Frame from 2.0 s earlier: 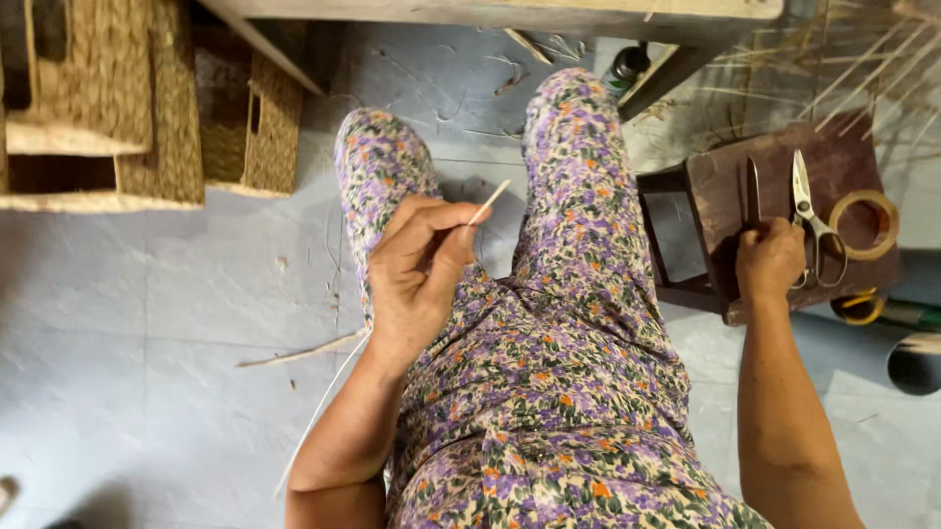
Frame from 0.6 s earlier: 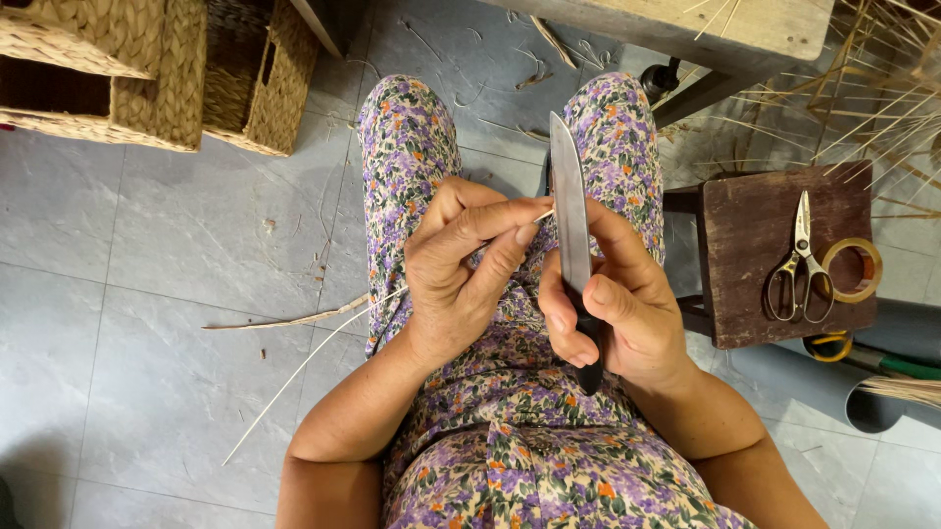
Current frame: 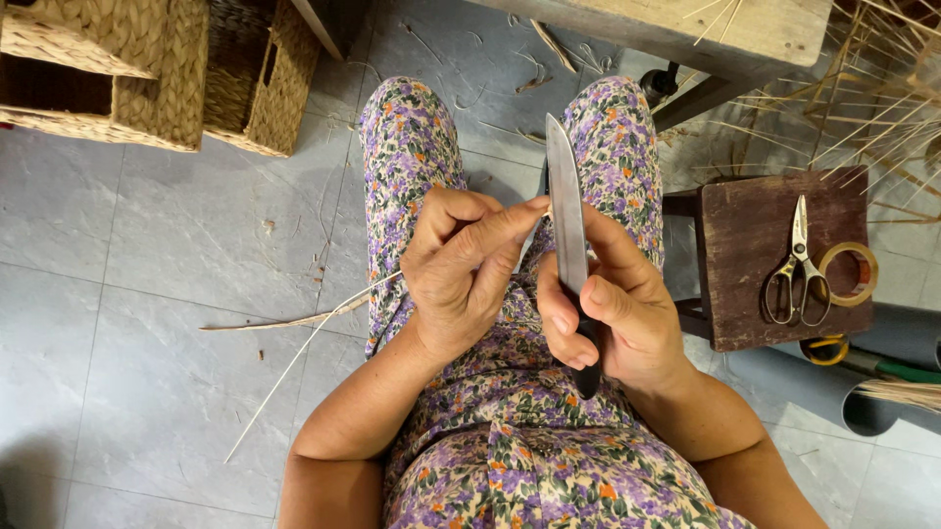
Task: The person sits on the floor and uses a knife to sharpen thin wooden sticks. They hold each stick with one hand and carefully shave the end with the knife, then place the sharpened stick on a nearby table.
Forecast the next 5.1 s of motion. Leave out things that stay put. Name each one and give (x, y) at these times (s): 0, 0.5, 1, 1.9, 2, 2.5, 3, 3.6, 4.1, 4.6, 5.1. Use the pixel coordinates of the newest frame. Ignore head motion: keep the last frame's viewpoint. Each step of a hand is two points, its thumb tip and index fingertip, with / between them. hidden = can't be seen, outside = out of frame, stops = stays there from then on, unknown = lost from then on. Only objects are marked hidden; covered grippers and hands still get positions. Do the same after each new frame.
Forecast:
black-handled knife: (572, 256) (568, 255) (559, 251) (573, 244) (571, 245) (572, 236) (570, 244) (576, 240) (572, 244) (570, 246) (572, 239)
long thin wooden stick: (394, 276) (392, 276) (386, 273) (387, 295) (389, 291) (393, 293) (389, 297) (386, 290) (380, 272) (370, 281) (372, 264)
right hand: (600, 285)/(566, 201) (594, 281)/(562, 200) (587, 275)/(556, 195) (601, 261)/(570, 182) (599, 259)/(569, 181) (601, 247)/(548, 186) (607, 248)/(534, 195) (612, 254)/(543, 192) (604, 248)/(540, 203) (609, 247)/(536, 209) (610, 240)/(536, 193)

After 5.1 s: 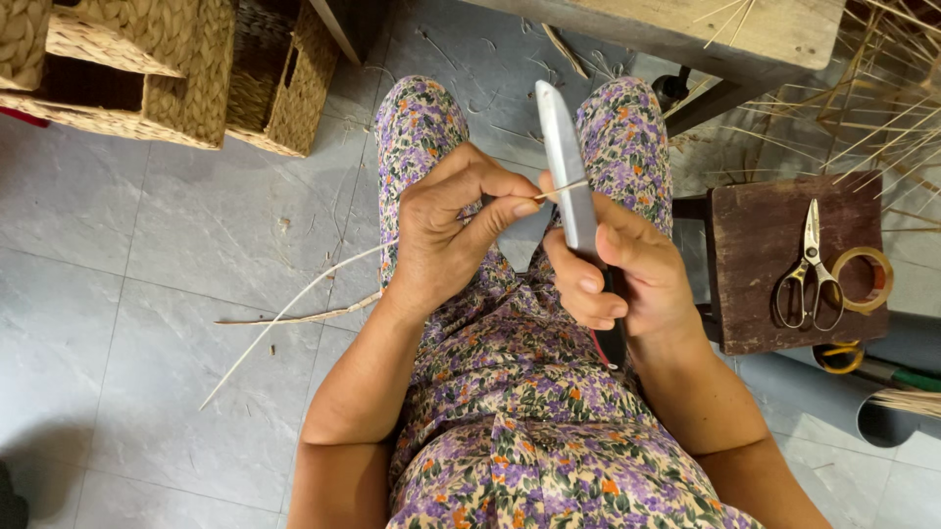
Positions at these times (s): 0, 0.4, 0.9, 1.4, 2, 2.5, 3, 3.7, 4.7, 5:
black-handled knife: (579, 226) (576, 237) (572, 226) (562, 236) (555, 227) (553, 235) (536, 247) (511, 260) (521, 234) (526, 233)
long thin wooden stick: (385, 247) (392, 245) (377, 269) (376, 255) (370, 282) (375, 255) (318, 297) (454, 205) (473, 184) (504, 151)
left hand: (534, 206)/(530, 195) (532, 214)/(531, 203) (523, 212)/(523, 200) (515, 217)/(516, 205) (519, 208)/(512, 195) (510, 210)/(506, 200) (523, 192)/(517, 162) (595, 33)/(567, 18) (528, 133)/(518, 88) (497, 130)/(497, 118)
right hand: (616, 226)/(546, 182) (613, 233)/(535, 196) (601, 234)/(543, 183) (595, 233)/(521, 202) (581, 230)/(522, 186) (584, 229)/(513, 196) (551, 234)/(503, 213) (500, 230)/(463, 204) (516, 207)/(479, 182) (522, 201)/(484, 167)

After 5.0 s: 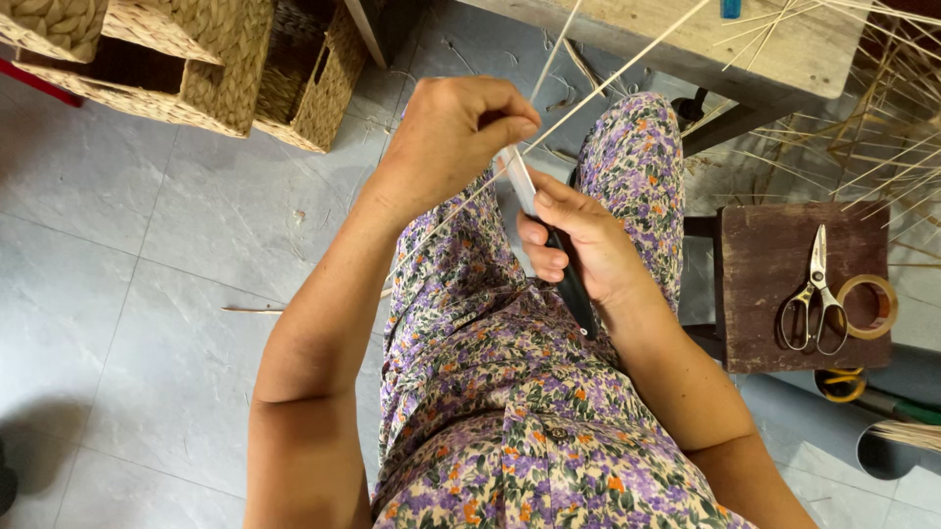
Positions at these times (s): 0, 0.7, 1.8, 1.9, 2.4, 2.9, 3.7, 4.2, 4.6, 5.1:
black-handled knife: (544, 229) (555, 219) (607, 242) (608, 243) (614, 242) (713, 255) (683, 165) (619, 141) (687, 180) (739, 211)
long thin wooden stick: (529, 148) (578, 146) (622, 200) (619, 201) (647, 196) (551, 210) (559, 163) (499, 199) (591, 184) (558, 159)
thin curled wooden sliver: (556, 51) (338, 9) (448, 18) (471, 17) (532, 11) (525, 72) (511, 94) (542, 92) (648, 116) (758, 141)
left hand: (524, 127)/(525, 116) (434, 64)/(438, 67) (502, 0)/outside (540, 1)/outside (607, 23)/(615, 20) (593, 85)/(601, 86) (567, 112)/(577, 118) (587, 163)/(597, 149) (599, 188)/(601, 164) (538, 166)/(541, 158)
right hand: (543, 197)/(507, 165) (555, 197)/(533, 162) (619, 230)/(590, 202) (622, 231)/(591, 202) (629, 229)/(601, 202) (717, 254)/(700, 215) (689, 132)/(691, 107) (599, 147)/(605, 138) (676, 135)/(674, 139) (726, 189)/(716, 192)

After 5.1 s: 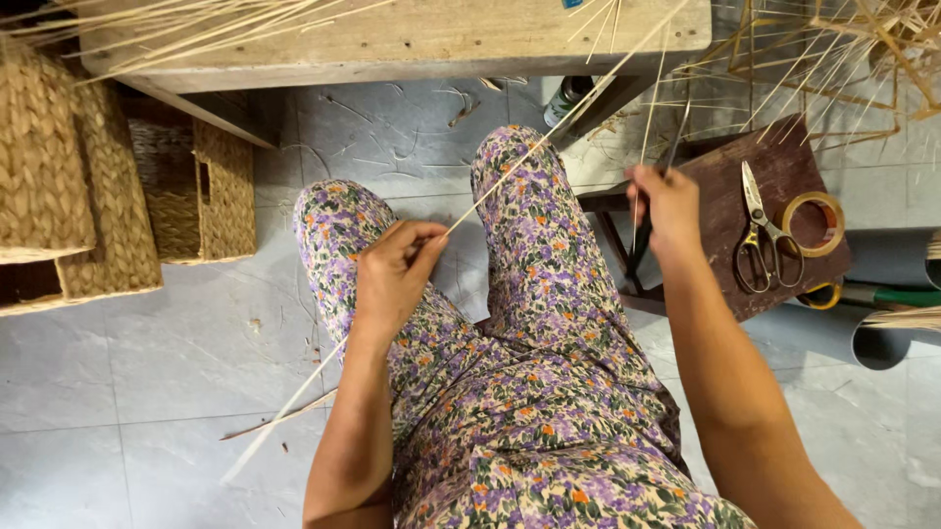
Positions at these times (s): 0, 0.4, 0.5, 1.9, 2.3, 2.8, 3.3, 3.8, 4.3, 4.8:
black-handled knife: (659, 184) (649, 87) (655, 67) (496, 304) (569, 247) (563, 227) (503, 321) (518, 327) (535, 396) (497, 403)
long thin wooden stick: (456, 225) (426, 232) (419, 240) (459, 276) (513, 205) (508, 225) (497, 237) (500, 246) (496, 246) (497, 239)
thin curled wooden sliver: (651, 110) (645, 35) (634, 38) hidden hidden hidden hidden hidden hidden hidden
left hand: (440, 240)/(439, 230) (407, 260)/(408, 245) (407, 259)/(407, 243) (424, 325)/(434, 310) (373, 361)/(380, 346) (418, 357)/(424, 343) (441, 343)/(448, 313) (422, 375)/(436, 368) (454, 354)/(448, 344) (459, 346)/(457, 343)
right hand: (638, 166)/(631, 172) (639, 40)/(631, 52) (646, 11)/(637, 25) (489, 304)/(456, 261) (558, 228)/(538, 170) (553, 219)/(530, 165) (505, 333)/(465, 260) (521, 318)/(466, 275) (543, 410)/(505, 314) (509, 421)/(472, 329)

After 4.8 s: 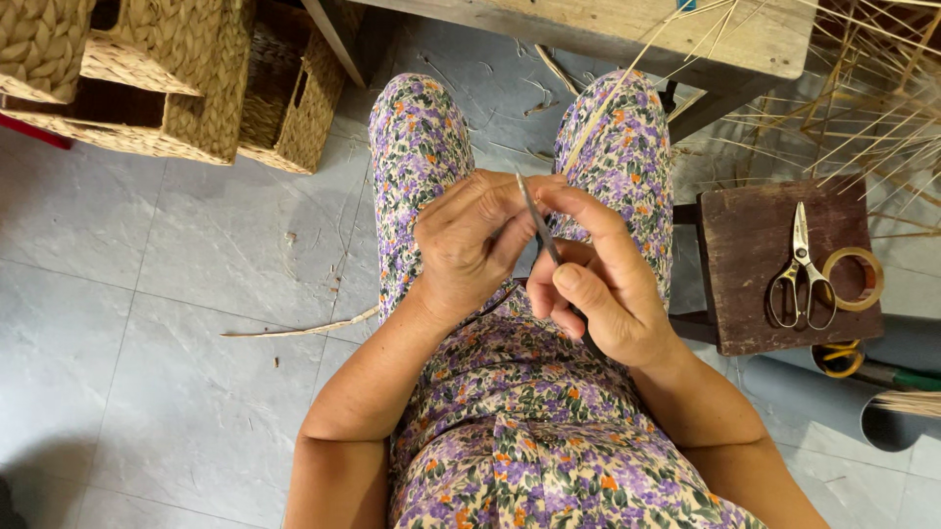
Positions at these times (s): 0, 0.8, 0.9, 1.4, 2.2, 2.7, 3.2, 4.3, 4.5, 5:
black-handled knife: (556, 259) (570, 252) (577, 250) (578, 245) (593, 245) (567, 253) (564, 232) (550, 223) (547, 218) (541, 220)
long thin wooden stick: (610, 97) (628, 80) (624, 80) (619, 78) (602, 72) (617, 72) (606, 71) (645, 100) (631, 105) (620, 114)
left hand: (535, 204)/(541, 190) (550, 196)/(545, 184) (556, 194)/(550, 175) (559, 185)/(551, 168) (554, 186)/(549, 177) (545, 193)/(537, 187) (545, 179)/(539, 178) (497, 177)/(491, 169) (507, 200)/(483, 182) (497, 216)/(471, 198)
right hand: (566, 270)/(552, 191) (584, 257)/(562, 172) (591, 254)/(566, 169) (590, 247)/(574, 166) (621, 228)/(560, 170) (569, 261)/(565, 179) (563, 241)/(563, 171) (533, 235)/(547, 165) (534, 233)/(546, 171) (523, 239)/(533, 180)

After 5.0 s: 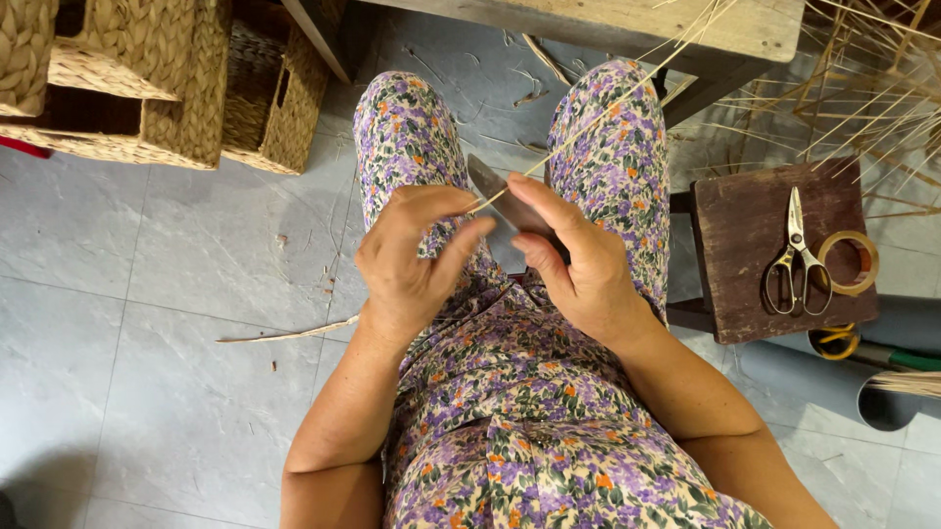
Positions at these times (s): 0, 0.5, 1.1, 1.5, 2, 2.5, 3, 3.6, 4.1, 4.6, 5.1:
black-handled knife: (532, 223) (559, 203) (561, 193) (580, 201) (627, 181) (659, 172) (588, 200) (741, 162) (556, 207) (627, 187) (598, 212)
long thin wooden stick: (610, 112) (602, 130) (582, 132) (622, 132) (622, 147) (578, 167) (528, 200) (451, 180) (517, 190) (505, 158) (508, 151)
left hand: (487, 220)/(460, 204) (441, 218)/(435, 218) (446, 241)/(418, 176) (476, 216)/(492, 200) (434, 258)/(435, 212) (452, 221)/(468, 204) (507, 220)/(523, 197) (414, 234)/(431, 223) (493, 232)/(507, 232) (478, 223)/(484, 219) (476, 213)/(483, 210)
right hand: (515, 242)/(523, 183) (539, 214)/(564, 165) (540, 202)/(560, 144) (564, 195)/(570, 144) (612, 169)/(615, 140) (640, 154)/(646, 127) (570, 186)/(570, 164) (741, 128)/(750, 108) (520, 204)/(517, 195) (605, 159)/(585, 150) (585, 200)/(575, 146)

